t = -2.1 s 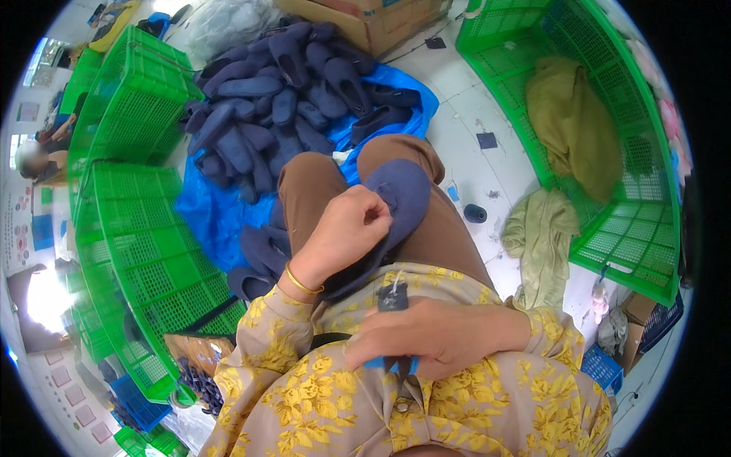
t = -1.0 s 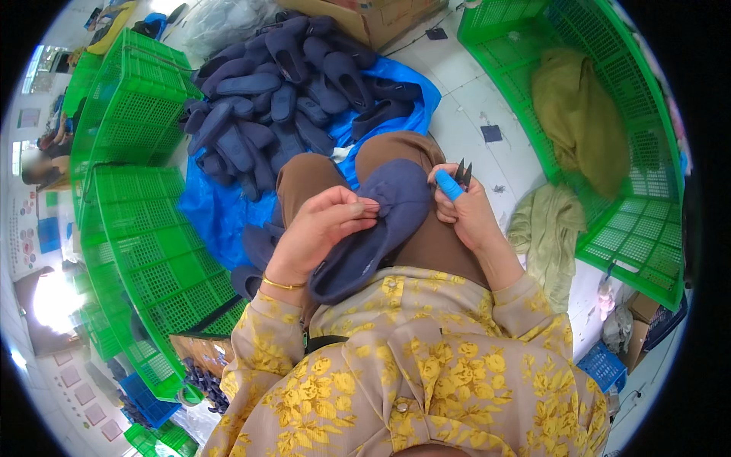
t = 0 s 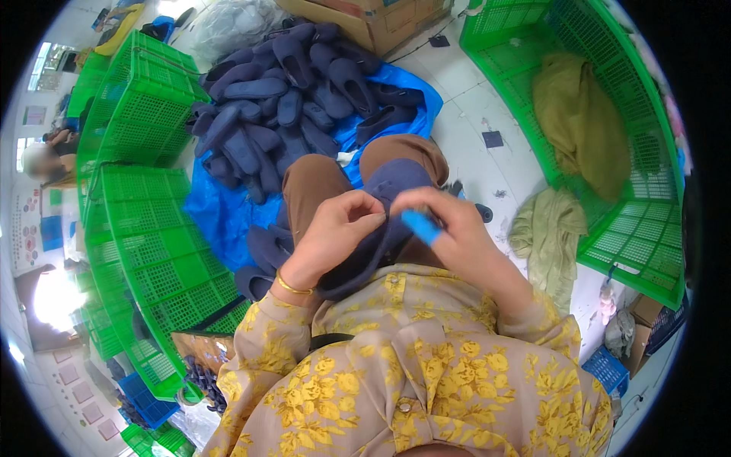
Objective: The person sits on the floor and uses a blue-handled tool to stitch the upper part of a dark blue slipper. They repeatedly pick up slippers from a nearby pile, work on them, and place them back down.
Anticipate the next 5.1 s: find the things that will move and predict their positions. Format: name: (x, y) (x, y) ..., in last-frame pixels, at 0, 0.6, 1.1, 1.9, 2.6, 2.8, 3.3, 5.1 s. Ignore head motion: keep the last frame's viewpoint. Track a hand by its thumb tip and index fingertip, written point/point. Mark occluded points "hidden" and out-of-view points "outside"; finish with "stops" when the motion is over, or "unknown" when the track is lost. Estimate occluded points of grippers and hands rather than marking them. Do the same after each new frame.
navy slipper: (375, 238) (373, 242) (386, 225) (392, 220) (392, 219) (383, 228) (373, 237) (373, 230)
black thread snips: (441, 202) (425, 198) (464, 167) (511, 162) (542, 175) (486, 183) (422, 197) (457, 212)
left hand: (380, 216)/(381, 215) (376, 210)/(378, 211) (381, 205)/(379, 207) (387, 205)/(392, 202) (391, 204)/(394, 196) (383, 197)/(382, 194) (380, 198)/(378, 200) (348, 227)/(348, 207)
right hand: (413, 230)/(394, 215) (407, 228)/(397, 215) (440, 165)/(432, 161) (489, 164)/(484, 159) (550, 171)/(513, 185) (454, 203)/(448, 197) (415, 220)/(416, 211) (433, 226)/(427, 206)

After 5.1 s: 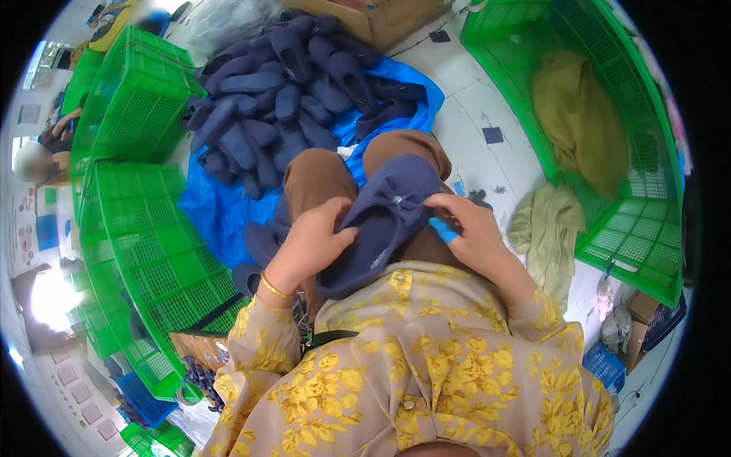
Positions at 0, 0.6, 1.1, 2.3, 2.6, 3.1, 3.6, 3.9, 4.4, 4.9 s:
navy slipper: (377, 226) (109, 266) hidden hidden hidden hidden hidden hidden hidden hidden
navy slipper: (248, 280) (248, 280) (261, 284) (369, 237) (373, 229) stops
black thread snips: (463, 208) (458, 201) (447, 197) (623, 178) (571, 164) (553, 160) (463, 228) (435, 287) (452, 267) (457, 268)
small navy fabric bow: hidden hidden hidden hidden hidden (195, 350) (264, 333) (390, 288) (379, 283) (381, 304)
left hand: (351, 223)/(352, 202) (120, 292)/(126, 284) (295, 274)/(292, 283) (317, 291)/(307, 277) (182, 347)/(177, 340) (199, 359)/(195, 356) (243, 308)/(242, 295) (367, 294)/(379, 285) (376, 291)/(378, 271) (372, 306)/(376, 291)
right hand: (438, 222)/(432, 202) (446, 201)/(440, 196) (433, 198)/(429, 193) (631, 162)/(631, 172) (568, 143)/(566, 153) (548, 143)/(545, 140) (438, 237)/(434, 206) (409, 292)/(395, 278) (415, 285)/(399, 276) (424, 307)/(406, 295)

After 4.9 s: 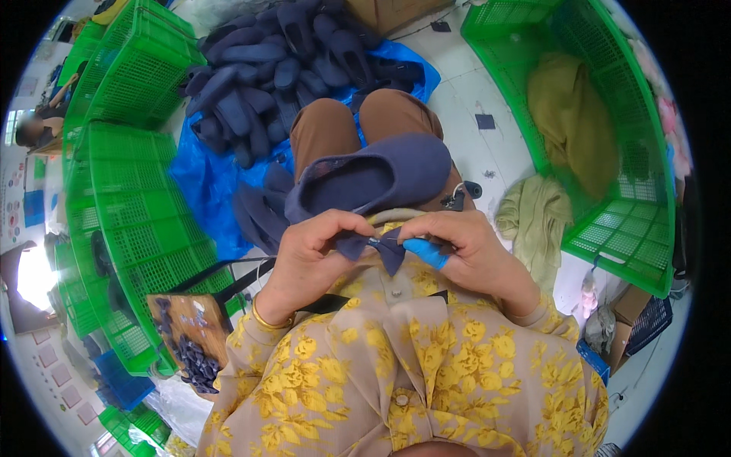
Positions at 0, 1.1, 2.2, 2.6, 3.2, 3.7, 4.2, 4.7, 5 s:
black thread snips: (455, 208) (448, 228) (437, 253) (434, 248) (459, 205) (436, 212) (576, 151) (469, 200) (453, 182)
small navy fabric bow: (375, 246) (373, 266) (374, 278) (378, 273) (379, 249) (372, 236) (390, 221) (414, 200) (409, 177)
left hand: (364, 251)/(369, 233) (367, 262)/(369, 257) (368, 273)/(371, 267) (369, 276)/(373, 260) (373, 252)/(371, 244) (376, 242)/(380, 232) (380, 225)/(383, 225) (393, 199)/(394, 193) (380, 173)/(392, 175)
right hand: (420, 251)/(402, 233) (430, 269)/(400, 256) (425, 283)/(389, 267) (426, 271)/(391, 259) (423, 240)/(402, 224) (404, 242)/(385, 226) (569, 133)/(551, 118) (445, 218)/(433, 194) (424, 182)/(420, 180)

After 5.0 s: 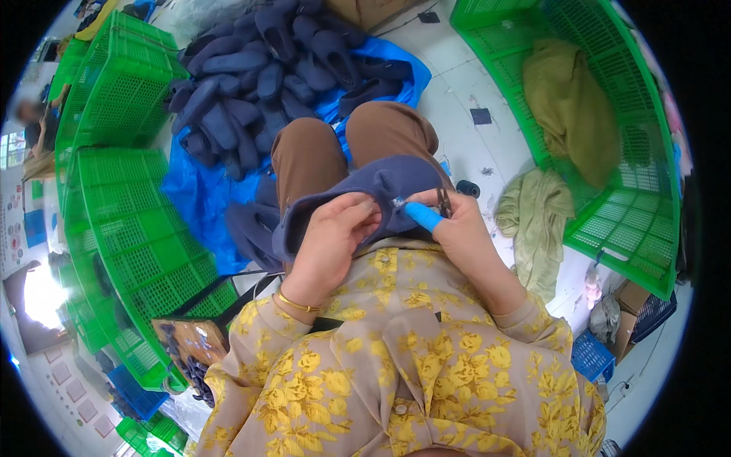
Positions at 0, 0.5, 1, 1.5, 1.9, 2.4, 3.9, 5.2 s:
black thread snips: (444, 205) (440, 206) (435, 204) (441, 199) (440, 203) (438, 207) (440, 222) (431, 218)
small navy fabric bow: (396, 202) (396, 205) (392, 200) (395, 201) (394, 200) (393, 202) (385, 213) (384, 216)
left hand: (365, 200)/(379, 199) (379, 207)/(382, 211) (389, 207)/(390, 209) (328, 220)/(331, 210) (377, 208)/(380, 207) (371, 196)/(376, 202) (378, 214)/(388, 204) (382, 215)/(394, 210)
right hand: (413, 207)/(408, 203) (409, 210)/(406, 207) (406, 208)/(405, 207) (408, 206)/(406, 206) (409, 207)/(406, 208) (407, 209)/(403, 210) (417, 241)/(403, 220) (404, 226)/(407, 206)

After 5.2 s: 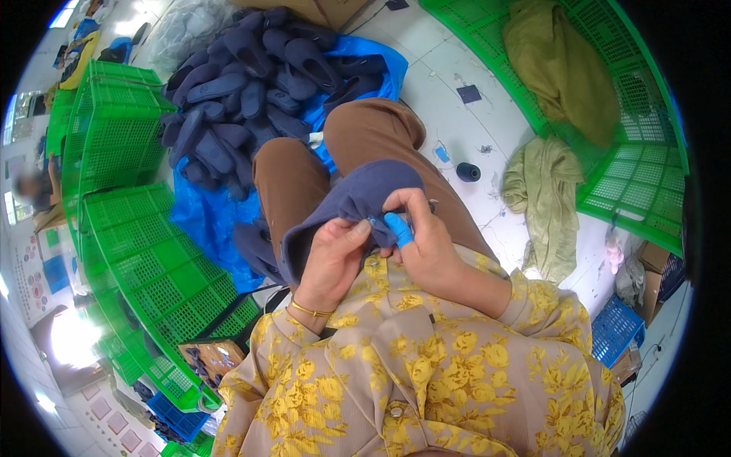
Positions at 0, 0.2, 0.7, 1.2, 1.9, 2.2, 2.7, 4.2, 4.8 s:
black thread snips: (418, 215) (421, 197) (472, 138) (451, 203) (429, 231) (431, 231) (422, 225) (435, 175) (393, 207)
small navy fabric bow: (369, 221) (371, 223) (376, 220) (379, 230) (383, 229) (385, 226) (390, 222) (389, 210) hidden
left hand: (366, 220)/(379, 212) (371, 225)/(382, 222) (377, 222)/(386, 220) (380, 229)/(379, 230) (380, 230)/(385, 220) (381, 233)/(387, 222) (388, 230)/(382, 232) (381, 221)/(389, 225) (381, 226)/(387, 218)
right hand: (391, 227)/(390, 206) (388, 217)/(379, 201) (455, 122)/(448, 118) (420, 231)/(408, 218) (421, 248)/(403, 228) (416, 248)/(402, 229) (418, 239)/(418, 233) (403, 213)/(404, 183) (395, 226)/(377, 218)

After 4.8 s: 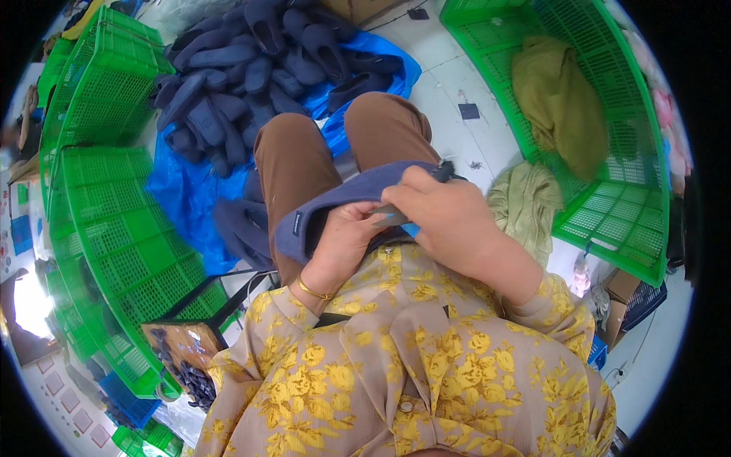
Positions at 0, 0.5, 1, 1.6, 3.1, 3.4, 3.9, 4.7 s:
navy slipper: (354, 203) (326, 216) (284, 159) (316, 199) (324, 197) stops
black thread snips: (417, 197) (411, 171) (405, 211) (370, 211) (372, 234) (378, 234) (373, 245) (367, 244)
small navy fabric bow: hidden hidden hidden (318, 254) (330, 268) stops
left hand: (393, 215)/(400, 208) (397, 215)/(402, 212) (313, 244)/(305, 228) (318, 267)/(306, 249) (322, 272)/(318, 257) (315, 274)/(316, 260) (318, 272)/(316, 259) (325, 274)/(318, 261)
right hand: (415, 216)/(400, 204) (375, 205)/(356, 194) (344, 243)/(342, 233) (354, 234)/(341, 227) (377, 256)/(340, 254) (385, 256)/(344, 250) (381, 259)/(342, 255) (373, 258)/(334, 257)

